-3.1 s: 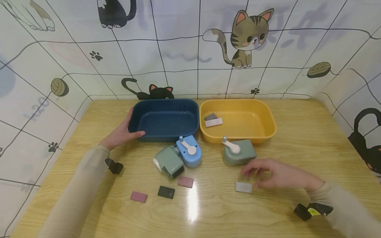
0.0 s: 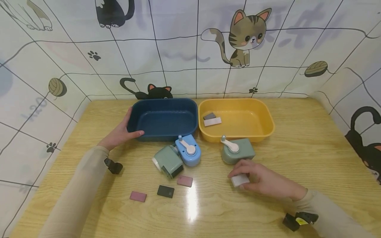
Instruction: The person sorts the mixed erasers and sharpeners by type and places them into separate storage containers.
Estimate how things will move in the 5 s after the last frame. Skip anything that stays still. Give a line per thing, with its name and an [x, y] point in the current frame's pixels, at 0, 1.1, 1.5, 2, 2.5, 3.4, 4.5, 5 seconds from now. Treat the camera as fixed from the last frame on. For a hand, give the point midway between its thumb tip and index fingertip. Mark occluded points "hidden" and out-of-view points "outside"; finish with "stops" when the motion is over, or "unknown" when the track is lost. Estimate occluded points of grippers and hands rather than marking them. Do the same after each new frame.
light gray eraser: [240, 179] [245, 164] [245, 159] [247, 150] [248, 145] [245, 135] [238, 127] [234, 124]
right hand: [236, 183] [242, 167] [243, 162] [244, 152] [245, 147] [241, 136] [236, 129] [232, 126]

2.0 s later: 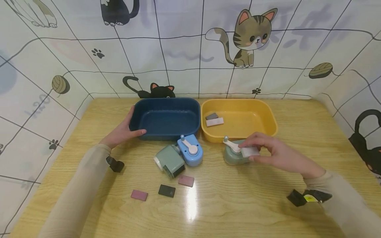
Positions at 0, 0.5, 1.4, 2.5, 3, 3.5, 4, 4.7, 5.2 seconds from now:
light gray eraser: [250, 151] [251, 146] [248, 135] [241, 128] [238, 125] [231, 124] [224, 123] [219, 130] [219, 130]
right hand: [247, 153] [248, 148] [244, 137] [239, 129] [235, 127] [228, 126] [222, 125] stops

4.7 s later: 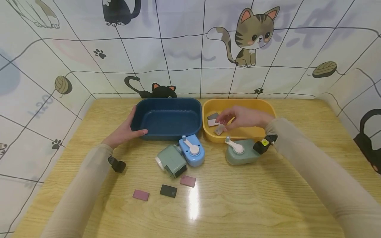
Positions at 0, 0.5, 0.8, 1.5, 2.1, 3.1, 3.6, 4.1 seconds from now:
right hand: [223, 126] [223, 126] [221, 129] [216, 136] [212, 150] [206, 173] [201, 180] [194, 188]

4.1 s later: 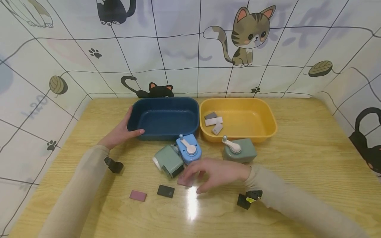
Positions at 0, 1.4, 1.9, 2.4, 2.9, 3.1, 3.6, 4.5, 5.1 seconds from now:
light pink eraser: [185, 181] [189, 188] [189, 189] [190, 191] [190, 191] [191, 190] [192, 186] [199, 172] [207, 160]
right hand: [191, 188] [189, 195] [186, 191] [188, 192] [189, 192] [190, 191] [190, 185] [199, 173] [207, 162]

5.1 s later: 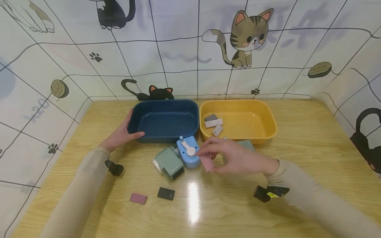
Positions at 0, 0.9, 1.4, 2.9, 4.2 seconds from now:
light pink eraser: [207, 162] [222, 141] [228, 132] [229, 112] [227, 118]
right hand: [206, 164] [222, 143] [227, 133] [229, 112] [226, 114]

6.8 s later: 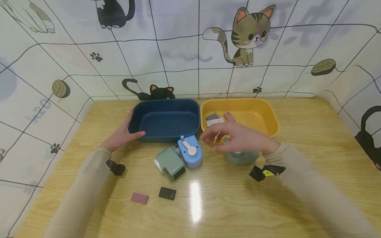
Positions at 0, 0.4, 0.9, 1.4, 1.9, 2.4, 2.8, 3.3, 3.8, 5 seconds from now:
black eraser: [167, 193] [167, 193] [167, 193] [167, 193] [167, 193] [167, 193] [167, 193] [167, 193] [167, 202] [170, 207]
right hand: [209, 145] [204, 152] [198, 166] [195, 174] [190, 185] [186, 196] [181, 200] [173, 201] [169, 206] [173, 208]

